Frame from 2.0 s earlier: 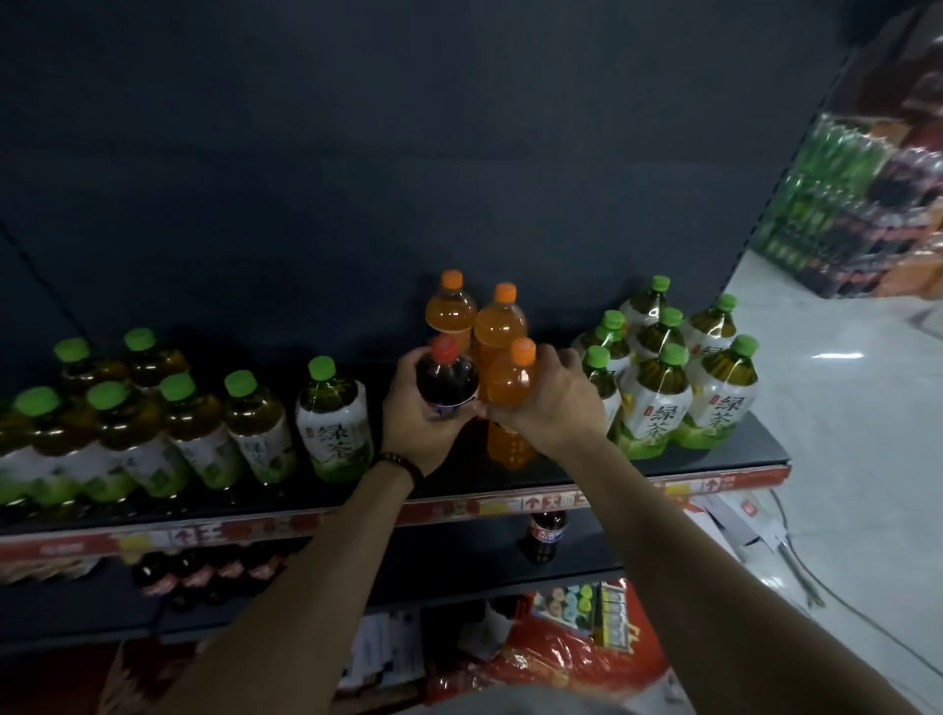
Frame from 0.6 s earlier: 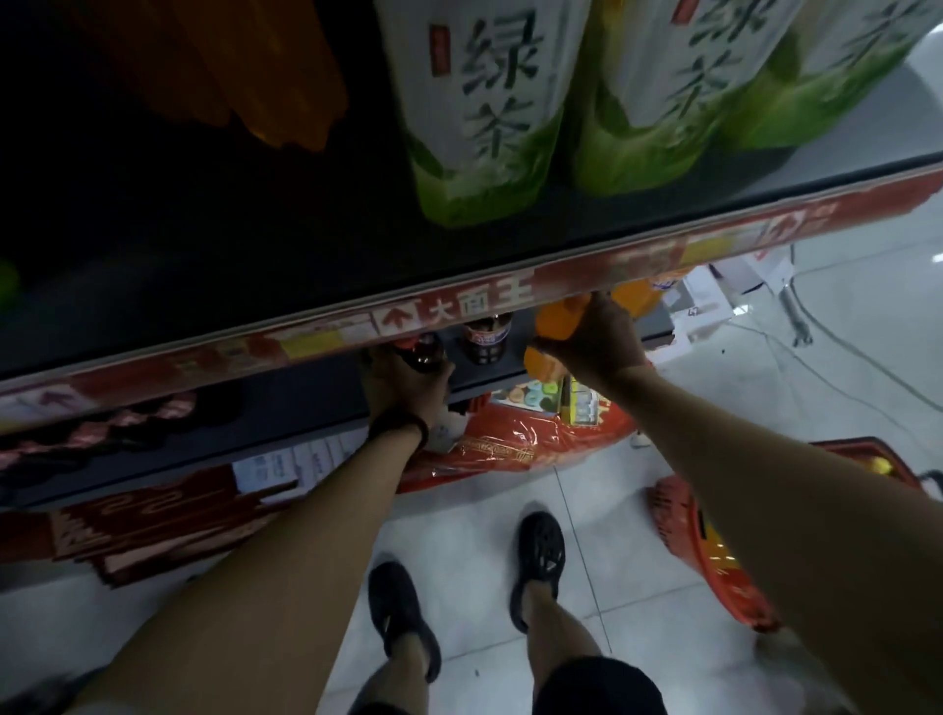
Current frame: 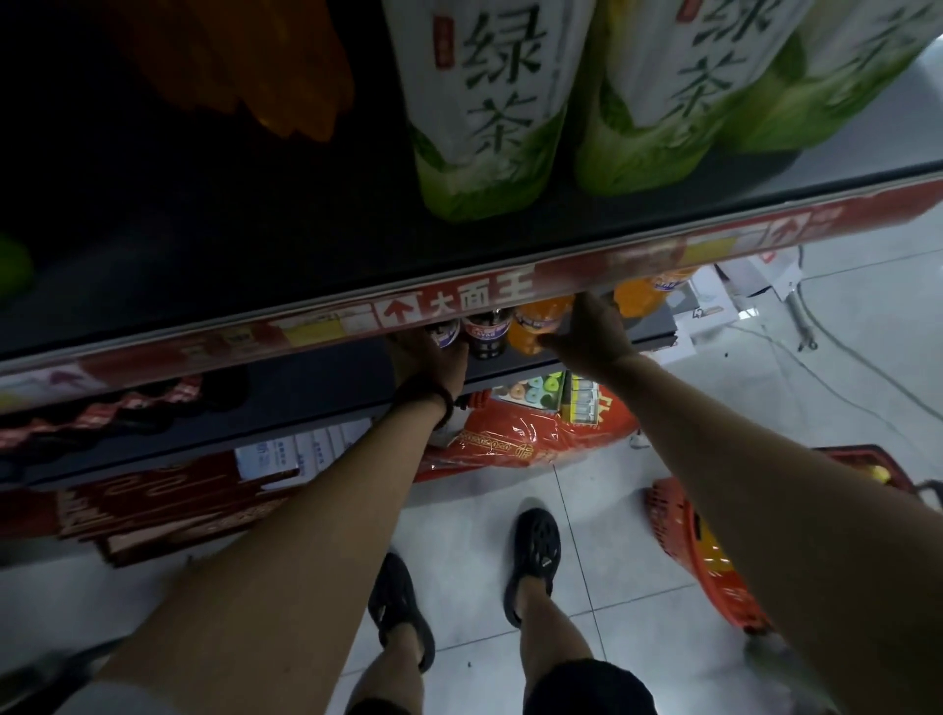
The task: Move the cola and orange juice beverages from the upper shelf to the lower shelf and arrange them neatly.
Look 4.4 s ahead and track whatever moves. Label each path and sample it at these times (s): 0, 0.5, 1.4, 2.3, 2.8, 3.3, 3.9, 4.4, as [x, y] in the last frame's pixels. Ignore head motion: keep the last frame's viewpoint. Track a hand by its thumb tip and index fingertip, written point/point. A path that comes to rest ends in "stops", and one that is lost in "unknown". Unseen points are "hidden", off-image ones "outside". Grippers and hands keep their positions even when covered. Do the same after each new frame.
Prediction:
cola bottle with red cap: [443, 336] [424, 342] stops
orange drink bottle: [174, 52] [174, 52] outside [277, 437] [329, 395] [360, 328] [378, 297] [383, 295]
orange drink bottle: [287, 66] [287, 66] outside [479, 359] [493, 382] [604, 314] [605, 291] [605, 291]
left hand: [464, 336]/[405, 308] [440, 437]/[442, 438] outside [43, 697]/outside [344, 446]/[289, 401] [387, 365]/[341, 309] [423, 355]/[364, 327] [414, 362]/[382, 330]
right hand: [543, 340]/[557, 287] [487, 408]/[483, 405] outside [249, 484]/[483, 226] [440, 425]/[507, 345] [572, 325]/[632, 284] [577, 337]/[615, 312] [447, 362]/[456, 343]

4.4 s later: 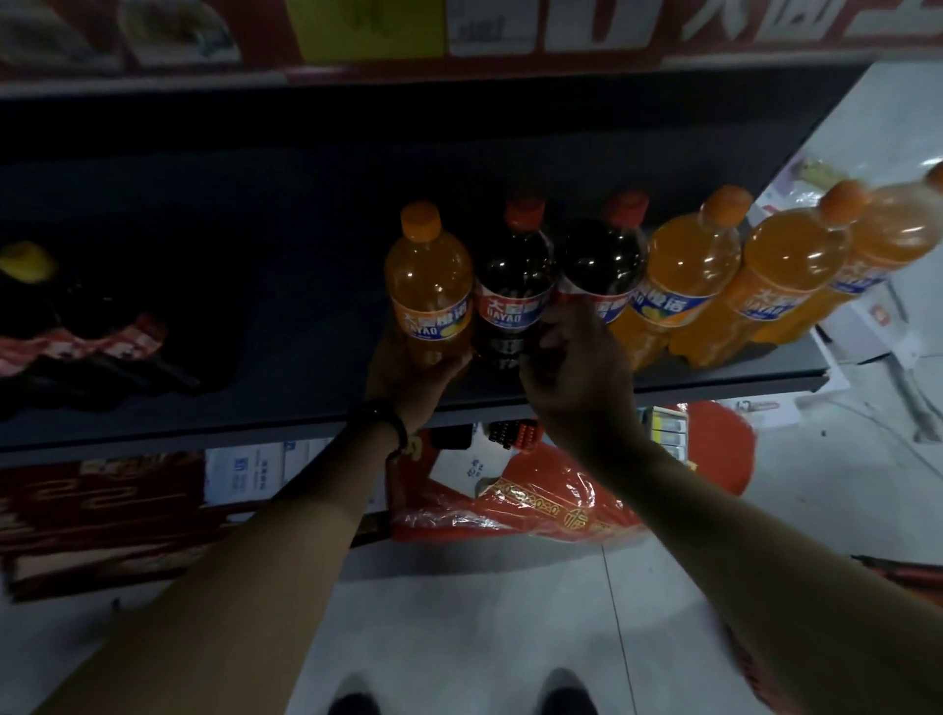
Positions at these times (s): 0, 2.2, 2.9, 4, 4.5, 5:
cola bottle with red cap: [514, 289] [514, 289] [514, 289] [370, 303] [379, 305] [379, 305]
cola bottle with red cap: [600, 273] [600, 273] [490, 295] [460, 298] stops
orange drink bottle: [429, 288] [666, 365] [623, 356] [537, 285] stops
left hand: [470, 356]/[431, 310] [547, 358]/[500, 324] [524, 338]/[466, 292] [421, 342]/[350, 295] [597, 407]/[562, 369] [623, 394]/[615, 329]
right hand: [527, 351]/[544, 323] [630, 403]/[678, 337] [577, 385]/[636, 308] [512, 345]/[553, 265] [641, 361]/[682, 337] [623, 348]/[636, 330]

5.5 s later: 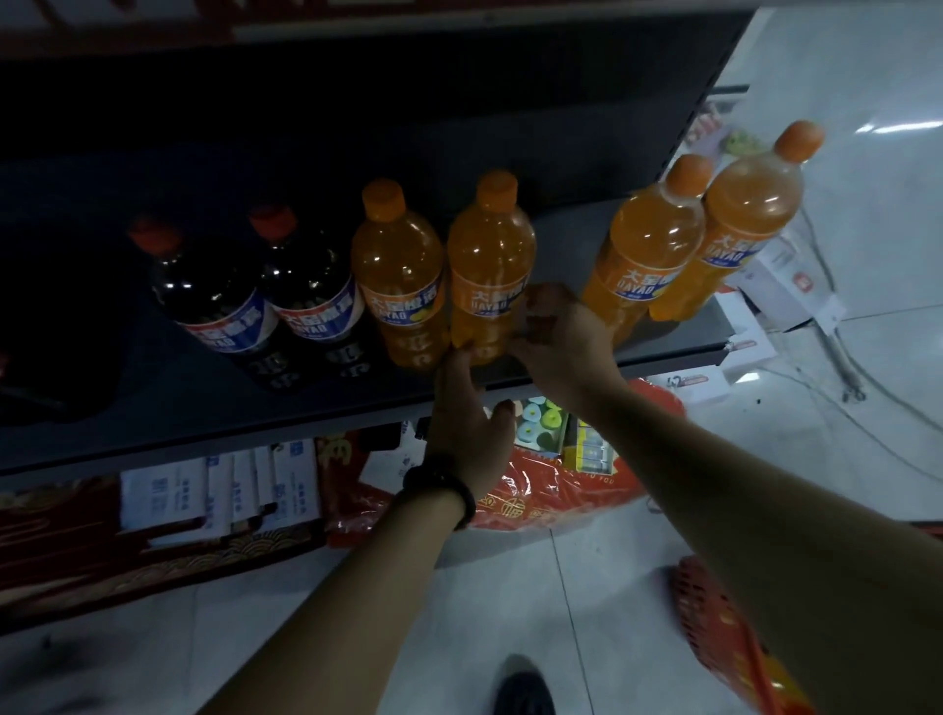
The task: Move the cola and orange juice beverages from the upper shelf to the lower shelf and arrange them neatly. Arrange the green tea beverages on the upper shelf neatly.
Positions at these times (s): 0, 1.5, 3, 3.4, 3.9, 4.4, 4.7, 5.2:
orange drink bottle: [489, 270] [486, 336] stops
orange drink bottle: [647, 251] [566, 260] hidden [553, 322] stops
left hand: [512, 404]/[478, 342] [609, 373]/[572, 331] unknown
right hand: [510, 337]/[528, 307] [680, 285]/[757, 274] unknown

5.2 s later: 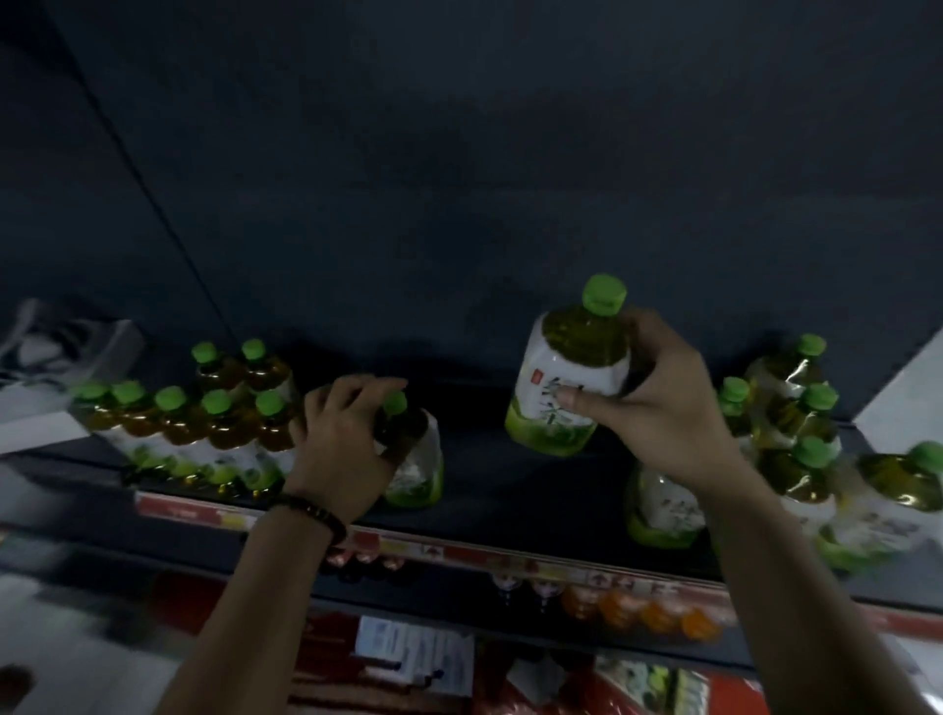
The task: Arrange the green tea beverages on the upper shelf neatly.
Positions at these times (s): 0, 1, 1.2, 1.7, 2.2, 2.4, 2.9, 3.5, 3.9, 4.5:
green tea bottle: [569, 372] [463, 462] [463, 462] [451, 458] stops
green tea bottle: [788, 376] [788, 376] [788, 376] [788, 376] [788, 376] [788, 376] [792, 383] outside [796, 293] [547, 453]
left hand: [410, 439]/[398, 384] [386, 449]/[403, 411] [397, 454]/[406, 411] [635, 495]/[630, 451] [915, 490]/[902, 435] [927, 507]/[900, 434] [861, 515]/[851, 447] [902, 490]/[892, 437] [637, 424]/[626, 392] [470, 481]/[480, 419]
right hand: [562, 396]/[588, 328] [460, 482]/[467, 417] [456, 487]/[479, 406] [734, 472]/[727, 465] outside [880, 386]/[874, 359] [806, 417]/[796, 377] outside [799, 327]/[820, 248] [545, 474]/[557, 407]

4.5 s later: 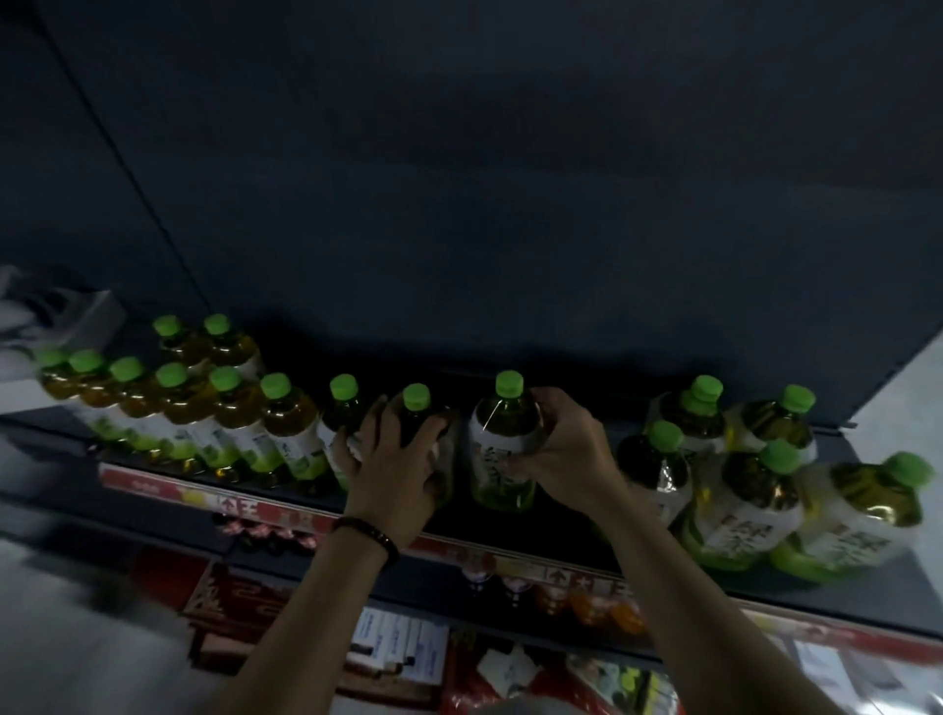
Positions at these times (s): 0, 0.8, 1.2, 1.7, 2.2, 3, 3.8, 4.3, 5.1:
green tea bottle: [505, 445] [489, 459] stops
green tea bottle: [653, 475] [653, 475] [638, 485] [595, 472] [560, 466] stops
green tea bottle: [744, 506] [744, 506] [744, 506] [744, 506] [744, 506] [739, 505] [639, 482] stops
green tea bottle: [850, 519] [850, 519] [850, 519] [850, 519] [850, 519] [850, 519] [850, 519] [850, 519] [780, 518]
left hand: [427, 471]/[441, 407] [444, 459]/[421, 425] [528, 451]/[505, 397] [505, 439]/[511, 403] [503, 442]/[507, 401] [651, 534]/[655, 477] [596, 494]/[586, 417] [640, 499]/[623, 429] [678, 516]/[688, 451]
right hand: [503, 467]/[522, 399] [536, 507]/[550, 443] [629, 495]/[672, 411] [591, 491]/[621, 431] [561, 486]/[586, 423] [735, 530]/[797, 473] [632, 497]/[681, 431] [681, 503]/[706, 453] [763, 537]/[823, 473]

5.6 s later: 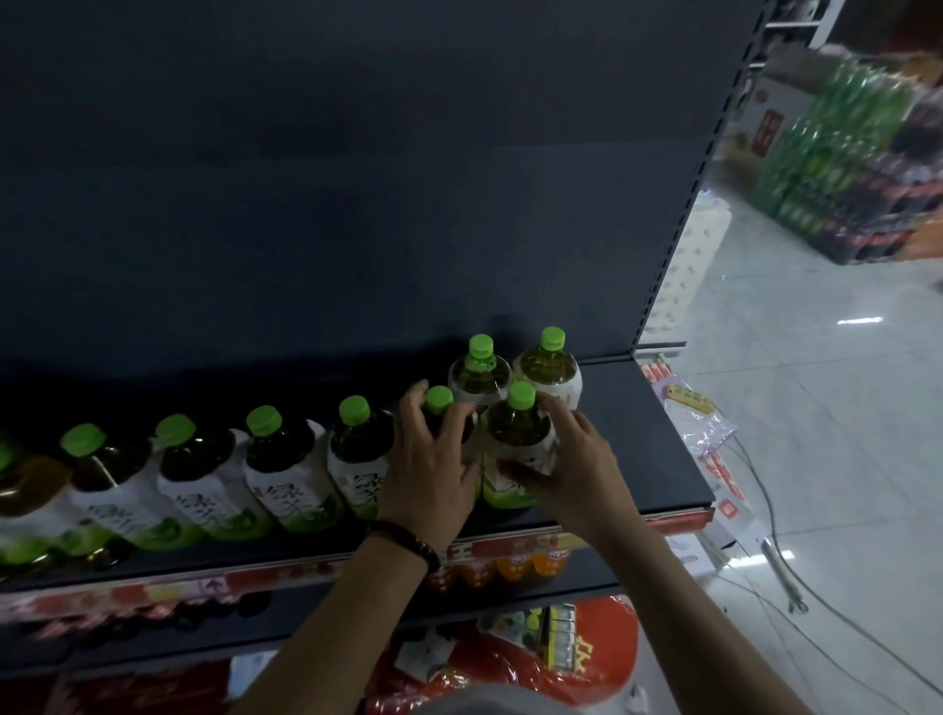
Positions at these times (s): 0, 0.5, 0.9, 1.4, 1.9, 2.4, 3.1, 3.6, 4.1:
green tea bottle: [547, 372] [550, 378] [596, 405] [598, 442] [606, 437] stops
green tea bottle: [479, 376] [479, 376] [479, 376] [479, 376] [479, 376] [484, 372] [653, 405] [666, 435] [660, 428]
left hand: [479, 466]/[472, 407] [532, 470]/[563, 406] [531, 469]/[551, 417] [568, 472]/[540, 431] [595, 491]/[628, 441] [590, 523]/[618, 431] [597, 520]/[614, 433] [593, 522]/[607, 437] [608, 514]/[627, 424]
right hand: [503, 470]/[525, 395] [539, 402]/[547, 345] [593, 420]/[591, 367] [591, 464]/[584, 405] [550, 368]/[538, 347] [497, 392]/[482, 372] [664, 420]/[630, 377] [658, 449]/[637, 404] [655, 445]/[646, 408]

